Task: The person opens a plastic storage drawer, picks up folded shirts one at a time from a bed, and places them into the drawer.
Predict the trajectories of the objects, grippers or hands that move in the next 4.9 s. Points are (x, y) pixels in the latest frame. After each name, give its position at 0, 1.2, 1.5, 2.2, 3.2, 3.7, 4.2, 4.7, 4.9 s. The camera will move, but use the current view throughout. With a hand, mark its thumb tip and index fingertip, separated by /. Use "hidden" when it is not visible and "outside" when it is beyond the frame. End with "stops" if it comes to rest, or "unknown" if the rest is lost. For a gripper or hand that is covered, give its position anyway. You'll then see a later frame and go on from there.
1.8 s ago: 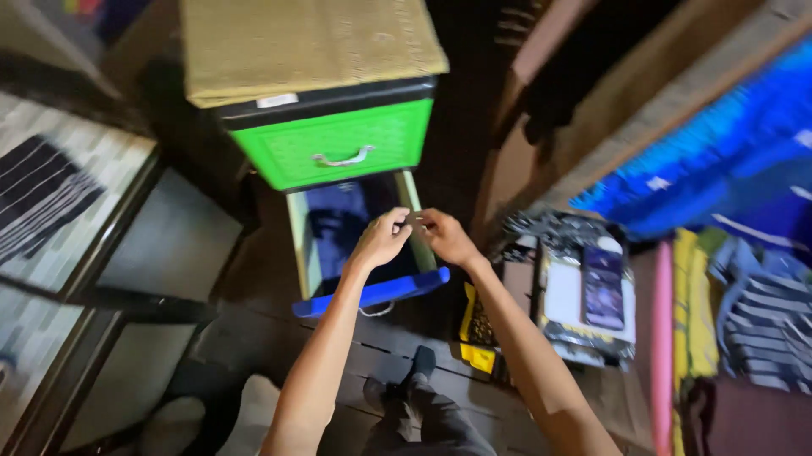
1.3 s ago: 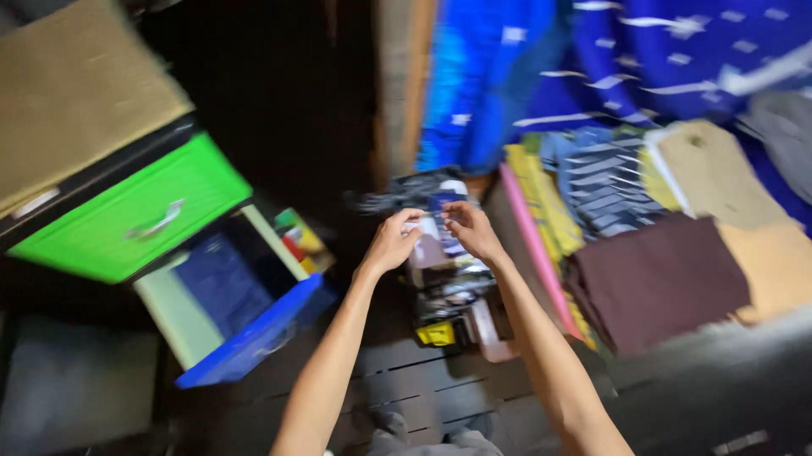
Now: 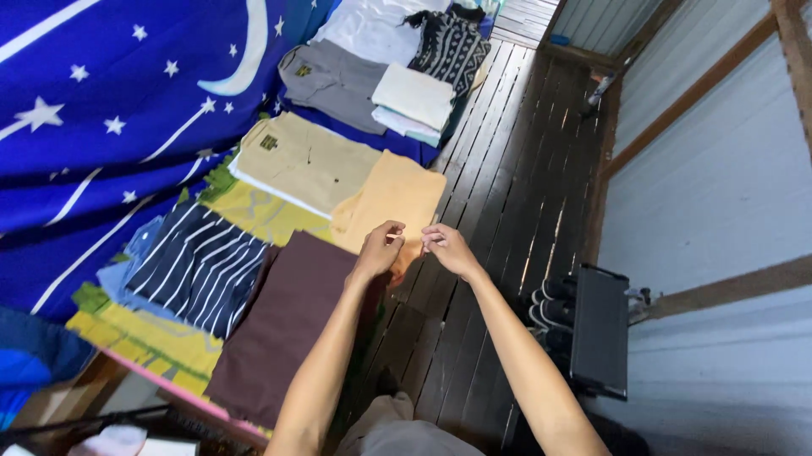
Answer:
folded grey button-up shirt: (335, 84) (335, 84) (335, 84) (335, 84) (352, 83) (347, 72) (331, 54) (327, 91) (320, 121)
left hand: (402, 237)/(402, 226) (405, 106)/(401, 104) (404, 90)/(401, 92) (369, 54)/(357, 53) (342, 35)/(329, 42) (339, 24)/(324, 17) (326, 5)/outside (334, 28)/(314, 31) (348, 63)/(327, 65)
right hand: (427, 242)/(423, 232) (437, 96)/(430, 94) (439, 74)/(432, 72) (410, 13)/(405, 9) (361, 19)/(359, 11) (356, 4)/(348, 9) outside outside (334, 19)/(317, 23)

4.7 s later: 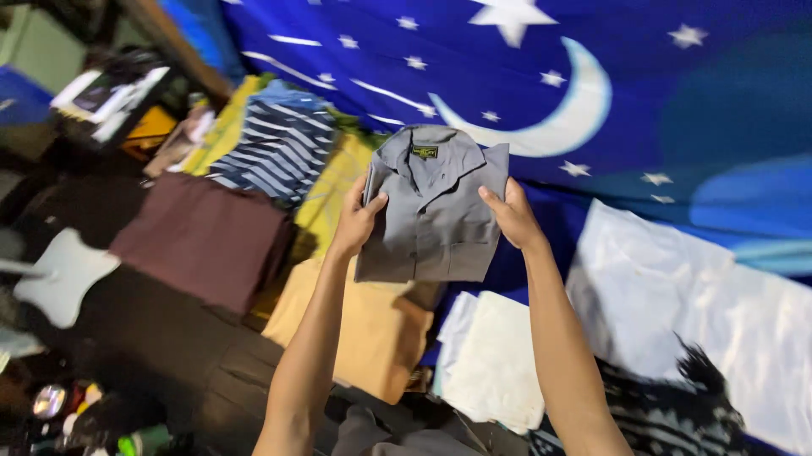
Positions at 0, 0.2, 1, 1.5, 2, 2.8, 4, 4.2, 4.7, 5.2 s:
folded grey button-up shirt: (429, 209) (363, 205) (114, 294) (28, 265) outside outside outside outside outside outside
left hand: (386, 195)/(381, 170) (301, 219)/(295, 193) outside outside outside outside outside outside outside outside
right hand: (481, 189)/(480, 170) (395, 193)/(392, 171) (82, 269)/(81, 255) outside outside outside outside outside (22, 29)/(35, 26) (41, 31)/(43, 19)

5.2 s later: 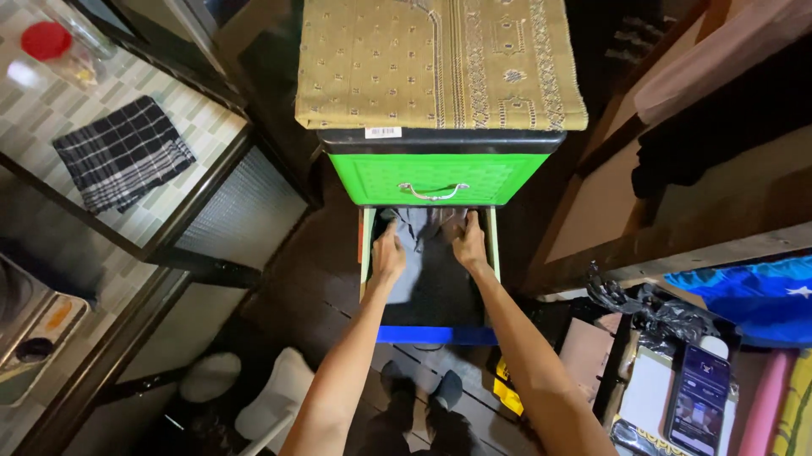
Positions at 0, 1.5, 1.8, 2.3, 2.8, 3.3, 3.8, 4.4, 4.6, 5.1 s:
folded grey button-up shirt: (429, 260) (444, 249) (444, 249) (444, 249) (444, 249) hidden hidden hidden hidden hidden
left hand: (395, 236)/(395, 215) (424, 258)/(425, 243) (469, 251)/(466, 237) (662, 369)/(664, 350) outside outside outside outside outside outside
right hand: (460, 230)/(465, 210) (441, 268)/(436, 247) (483, 267)/(481, 245) (663, 383)/(667, 354) outside outside outside outside outside outside

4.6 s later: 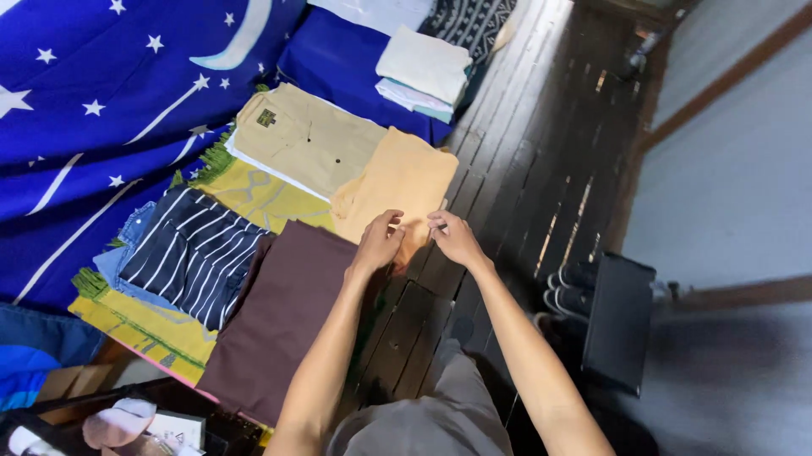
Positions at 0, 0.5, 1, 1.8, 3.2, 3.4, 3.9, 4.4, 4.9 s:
left hand: (403, 227)/(400, 212) (400, 160)/(392, 153) (381, 144)/(370, 140) (338, 130)/(328, 126) (301, 133)/(280, 141) (299, 131)/(281, 135) (303, 120)/(285, 128) (290, 113)/(276, 104) (279, 132)/(260, 129)
right hand: (436, 231)/(431, 218) (447, 146)/(438, 137) (421, 117)/(412, 111) (370, 103)/(360, 98) (324, 95)/(326, 89) (323, 97)/(325, 89) (319, 86)/(319, 80) (318, 78)/(313, 74) (293, 75)/(281, 70)

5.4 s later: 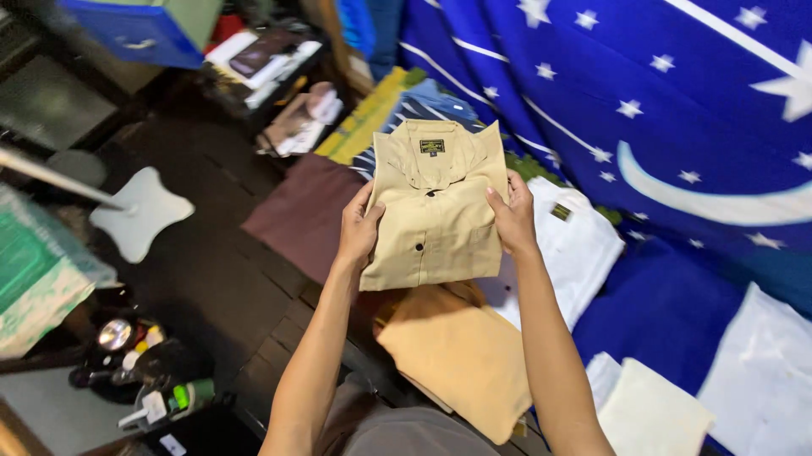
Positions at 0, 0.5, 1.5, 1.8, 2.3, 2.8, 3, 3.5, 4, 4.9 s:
folded tan button-up shirt: (434, 206) (226, 224) (50, 175) (32, 127) (27, 60) (22, 6) outside outside outside outside
left hand: (383, 204)/(383, 179) (175, 232)/(167, 206) (1, 189)/outside outside outside outside outside outside outside outside
right hand: (487, 189)/(490, 171) (272, 185)/(271, 171) (86, 136)/(85, 128) (65, 92)/(65, 83) (65, 32)/(65, 25) outside outside outside outside outside

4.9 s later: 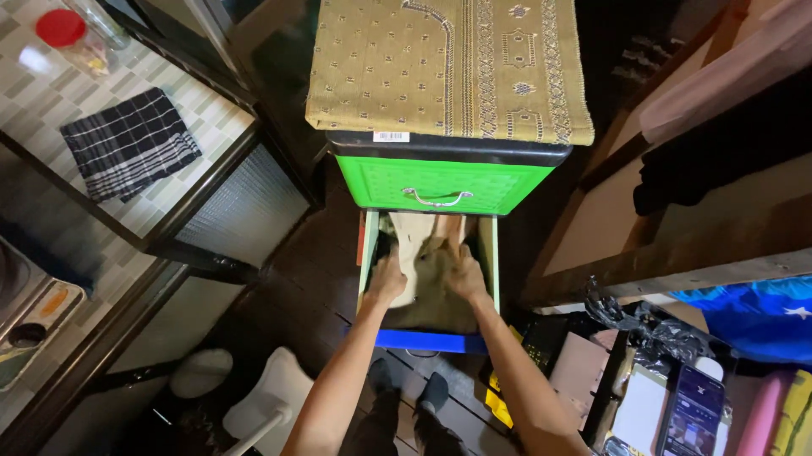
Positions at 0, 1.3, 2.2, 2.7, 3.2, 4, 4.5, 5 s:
folded tan button-up shirt: (425, 269) (432, 263) (426, 268) (445, 285) (445, 285) (445, 285) hidden hidden
left hand: (398, 273)/(395, 241) (408, 216)/(404, 207) (413, 313)/(412, 307) (456, 291)/(455, 271) (620, 429)/(624, 406) outside outside outside
right hand: (452, 264)/(458, 240) (460, 221)/(462, 208) (440, 307)/(441, 283) (474, 303)/(478, 280) (631, 436)/(644, 415) outside outside outside

